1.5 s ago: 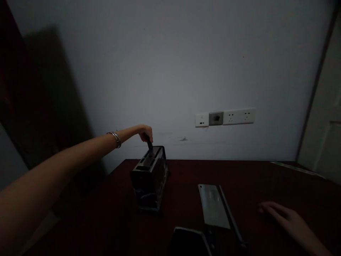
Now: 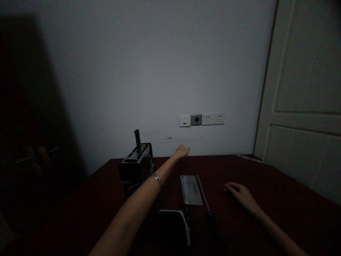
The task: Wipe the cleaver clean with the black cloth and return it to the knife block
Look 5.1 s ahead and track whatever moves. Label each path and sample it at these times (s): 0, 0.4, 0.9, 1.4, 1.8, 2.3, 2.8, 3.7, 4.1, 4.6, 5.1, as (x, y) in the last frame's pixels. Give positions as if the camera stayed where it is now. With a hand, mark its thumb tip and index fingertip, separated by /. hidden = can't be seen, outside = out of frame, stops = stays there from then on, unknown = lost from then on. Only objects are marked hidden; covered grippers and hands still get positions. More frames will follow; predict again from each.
steel cleaver with black handle: (191, 195) (191, 195) (191, 195) (191, 195) (191, 195) (191, 195) (191, 195) (189, 190) (189, 186) (195, 168) (193, 161)
left hand: (191, 151)/(188, 149) (174, 169)/(171, 169) (171, 174)/(169, 172) stops
right hand: (227, 185)/(224, 189) (227, 185)/(225, 190) (227, 186)/(225, 190) (228, 187)/(225, 190) (227, 186)/(224, 190) (209, 185)/(210, 190) (181, 202)/(189, 202) (184, 201)/(185, 202) (186, 196)/(191, 198) (197, 177)/(201, 186) (197, 165)/(197, 175)

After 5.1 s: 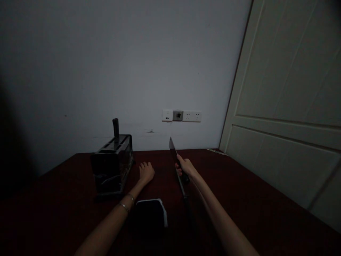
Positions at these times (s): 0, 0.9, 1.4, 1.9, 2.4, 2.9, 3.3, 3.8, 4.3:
steel cleaver with black handle: (174, 152) (173, 157) (173, 160) (173, 162) (173, 163) (174, 171) (171, 170) (174, 168) (178, 167)
black cloth with white edge: (150, 215) (150, 215) (150, 215) (150, 215) (154, 224) (155, 206) (154, 151) (168, 154) (171, 156)
left hand: (150, 168)/(148, 165) (150, 168)/(149, 166) (152, 166)/(151, 161) (156, 230)/(165, 212) (153, 243)/(165, 208) (154, 209)/(160, 202) (155, 151)/(157, 153) (172, 158)/(173, 151) (176, 163)/(177, 155)
right hand: (177, 156)/(177, 164) (179, 161)/(177, 170) (178, 163)/(178, 171) (180, 162)/(178, 170) (180, 163)/(179, 171) (178, 171)/(181, 179) (180, 172)/(180, 181) (179, 168)/(180, 178) (183, 169)/(184, 176)

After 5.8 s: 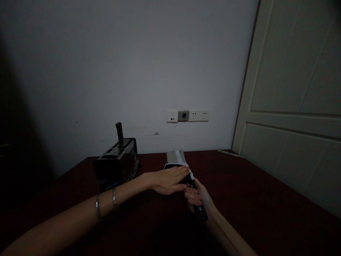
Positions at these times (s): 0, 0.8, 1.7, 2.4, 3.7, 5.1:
steel cleaver with black handle: (180, 164) (180, 175) (181, 161) (181, 165) (181, 171) (181, 168)
black cloth with white edge: (179, 175) (175, 156) (181, 169) (182, 181) (170, 152) (162, 211)
left hand: (187, 188)/(190, 173) (182, 160)/(181, 152) (189, 174)/(190, 166) (191, 196)/(193, 176) (177, 159)/(175, 148) (157, 208)/(173, 196)
right hand: (192, 177)/(193, 188) (189, 176)/(188, 187) (192, 176)/(190, 185) (194, 178)/(198, 194) (191, 174)/(191, 185) (190, 173)/(190, 185)

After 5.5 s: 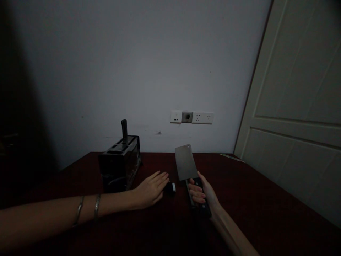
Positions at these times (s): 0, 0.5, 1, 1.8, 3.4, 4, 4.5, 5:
steel cleaver with black handle: (187, 166) (189, 165) (187, 165) (178, 163) (177, 166) (173, 165) (171, 160) (169, 159)
black cloth with white edge: (167, 189) (164, 204) (166, 211) (165, 222) (165, 222) (165, 222) (159, 213) (156, 207)
left hand: (162, 194)/(170, 182) (168, 239)/(177, 206) (167, 185)/(172, 185) (156, 166)/(158, 164) (174, 171)/(182, 185) (167, 165)/(172, 182) (164, 162)/(165, 177) (161, 162)/(162, 176)
right hand: (196, 172)/(195, 183) (197, 171)/(196, 183) (195, 169)/(193, 182) (184, 170)/(180, 181) (176, 172)/(172, 182) unknown

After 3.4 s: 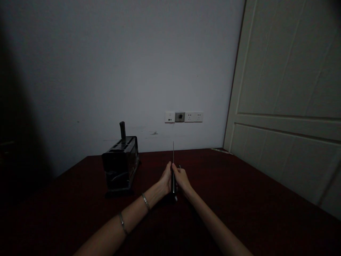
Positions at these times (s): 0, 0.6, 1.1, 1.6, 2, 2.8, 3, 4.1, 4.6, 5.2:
steel cleaver with black handle: (173, 159) (170, 158) (168, 154) (166, 153) (166, 154) (167, 154) (167, 155) (169, 156) (169, 158) (167, 155)
black cloth with white edge: (166, 199) (166, 199) (161, 190) (158, 189) (161, 181) (182, 163) (183, 160) (168, 137) (168, 143) (165, 157)
left hand: (170, 163)/(178, 174) (164, 159)/(169, 172) (161, 156)/(163, 168) (159, 157)/(160, 168) (158, 158)/(161, 169) (160, 158)/(161, 170) (161, 159)/(163, 170) (161, 160)/(164, 172) (162, 162)/(166, 173) (163, 163)/(164, 172)

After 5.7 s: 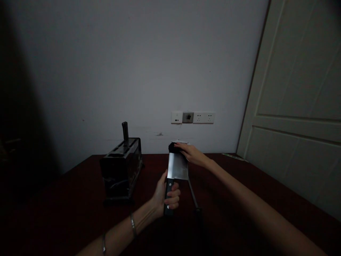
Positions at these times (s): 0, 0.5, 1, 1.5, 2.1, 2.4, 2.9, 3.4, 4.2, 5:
steel cleaver with black handle: (177, 166) (181, 170) (171, 160) (176, 167) (176, 164) (171, 164) (176, 168) (177, 168) (179, 166) (180, 166)
black cloth with white edge: (178, 148) (182, 148) (175, 173) (174, 152) (191, 138) (198, 146) (195, 152) (186, 172) (188, 185) (188, 187)
left hand: (168, 171)/(171, 189) (171, 174)/(173, 193) (162, 168)/(168, 181) (168, 171)/(172, 190) (167, 170)/(171, 188) (165, 168)/(168, 184) (177, 186)/(168, 195) (180, 190)/(173, 197) (180, 194)/(174, 203) (180, 200)/(173, 205)
right hand: (180, 151)/(173, 146) (187, 154)/(177, 146) (180, 182)/(167, 173) (179, 156)/(168, 151) (192, 134)/(190, 135) (202, 139)/(198, 140) (190, 149)/(192, 141) (182, 168)/(178, 166) (178, 182)/(177, 181) (179, 185)/(178, 184)

